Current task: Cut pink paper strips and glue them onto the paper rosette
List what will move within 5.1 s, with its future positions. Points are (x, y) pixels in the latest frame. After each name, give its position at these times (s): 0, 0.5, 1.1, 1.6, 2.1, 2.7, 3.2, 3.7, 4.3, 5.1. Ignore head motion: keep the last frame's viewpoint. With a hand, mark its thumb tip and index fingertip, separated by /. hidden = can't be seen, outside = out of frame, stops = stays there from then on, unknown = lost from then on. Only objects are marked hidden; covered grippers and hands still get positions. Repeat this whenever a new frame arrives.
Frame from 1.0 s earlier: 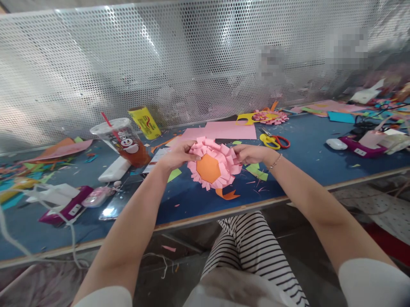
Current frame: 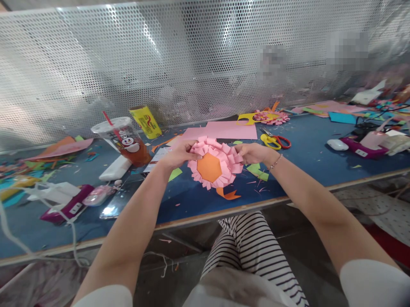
pink paper rosette with orange center and ribbon tails: (214, 164) (214, 164) (212, 162) (212, 162) (212, 162) (212, 160) (213, 154) (214, 158) (215, 149) (218, 144)
right hand: (239, 158)/(233, 156) (239, 158)/(229, 154) (241, 160)/(231, 155) (237, 162)/(228, 155) (241, 162)/(227, 149) (241, 160)/(226, 146) (238, 153)/(226, 139) (238, 158)/(224, 147) (234, 158)/(225, 142) (236, 150)/(225, 150)

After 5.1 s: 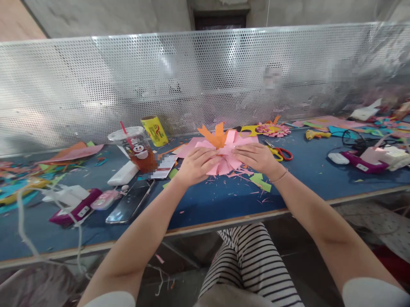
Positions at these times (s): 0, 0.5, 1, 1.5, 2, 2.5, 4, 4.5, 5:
pink paper rosette with orange center and ribbon tails: (224, 153) (223, 156) (221, 155) (221, 144) (221, 152) (224, 155) (212, 167) (213, 169) (213, 171)
yellow hot glue gun: (316, 135) (316, 135) (316, 135) (316, 135) (316, 135) (316, 135) hidden hidden (271, 113)
left hand: (214, 169)/(220, 163) (213, 165)/(223, 163) (213, 163)/(220, 163) (210, 158)/(212, 152) (213, 159)/(205, 138) (216, 161)/(212, 142) (227, 172)/(224, 163) (219, 165)/(220, 162) (208, 169)/(211, 163)
right hand: (240, 160)/(230, 160) (240, 162)/(230, 162) (239, 160)/(233, 151) (243, 147)/(252, 126) (254, 131)/(243, 135) (250, 138)/(238, 143) unknown

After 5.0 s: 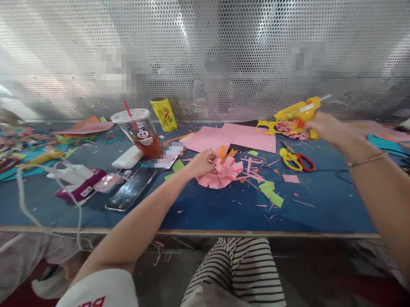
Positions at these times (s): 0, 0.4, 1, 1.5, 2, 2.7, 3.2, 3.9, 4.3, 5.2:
yellow hot glue gun: (301, 112) (242, 150) (238, 158) (242, 158) (243, 159) (247, 158) (247, 157) (249, 157) (250, 157) (260, 152)
left hand: (213, 167)/(218, 161) (213, 164)/(212, 164) (205, 162)/(205, 162) (206, 162)/(204, 161) (209, 162)/(208, 163) (214, 164)/(212, 164) (216, 168)/(217, 169) (221, 169)/(217, 171) (220, 169)/(221, 173) (231, 169)/(232, 171)
right hand: (298, 123)/(299, 129) (246, 159)/(252, 149) (246, 165)/(249, 155) (252, 165)/(253, 157) (252, 165)/(254, 159) (251, 166)/(258, 153) (255, 166)/(258, 160) (261, 165)/(262, 163) (263, 164)/(264, 163) (264, 165)/(271, 156)

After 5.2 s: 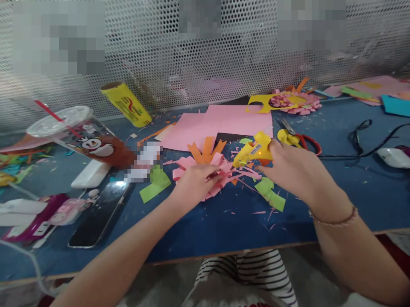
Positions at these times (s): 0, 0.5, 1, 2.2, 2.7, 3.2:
yellow hot glue gun: (254, 150) (266, 142) (265, 142) (347, 102) (380, 125) (380, 125)
scissors with red and yellow handles: (296, 140) (296, 140) (296, 140) (296, 140) (289, 130) (279, 117)
left hand: (220, 174)/(222, 174) (224, 177)/(224, 178) (222, 186)/(227, 185) (221, 185)/(229, 180) (205, 189)/(214, 176) (231, 203)/(225, 181)
right hand: (260, 163)/(269, 150) (264, 159)/(277, 147) (265, 159)/(278, 146) (346, 116)/(344, 119) unknown

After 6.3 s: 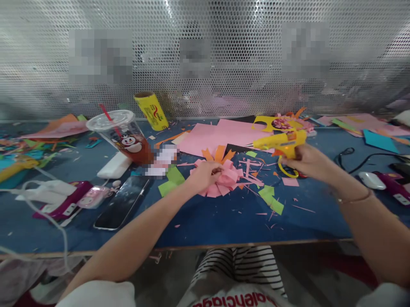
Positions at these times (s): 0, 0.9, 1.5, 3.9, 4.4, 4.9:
yellow hot glue gun: (284, 142) (231, 183) (233, 184) (363, 156) stops
scissors with red and yellow handles: (288, 167) (288, 167) (288, 167) (288, 163) (289, 162) (264, 137)
left hand: (218, 173)/(223, 174) (217, 172)/(221, 173) (221, 174)/(224, 175) (249, 215)/(246, 191) (249, 217)/(247, 193) (249, 218)/(247, 194)
right hand: (282, 160)/(285, 156) (247, 178)/(245, 177) (251, 181)/(248, 178) (284, 156)/(295, 158) (288, 164)/(291, 163) (255, 143)/(260, 133)

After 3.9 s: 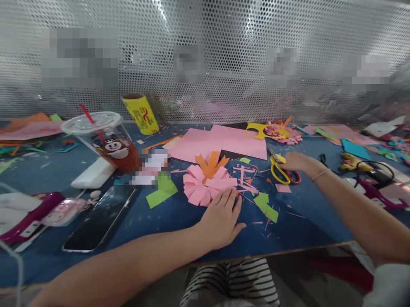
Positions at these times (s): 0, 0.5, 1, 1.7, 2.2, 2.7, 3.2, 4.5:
scissors with red and yellow handles: (281, 170) (281, 169) (260, 145) (242, 159) (229, 169) (269, 162) (274, 164) hidden
left hand: (246, 226)/(243, 199) (246, 228)/(243, 202) (246, 229)/(243, 203) (245, 230)/(243, 204) (246, 231)/(243, 205) (248, 235)/(243, 207) (248, 240)/(243, 209) (204, 209)/(222, 189)
right hand: (277, 163)/(287, 165) (281, 171)/(284, 170) (251, 151)/(256, 141) unknown

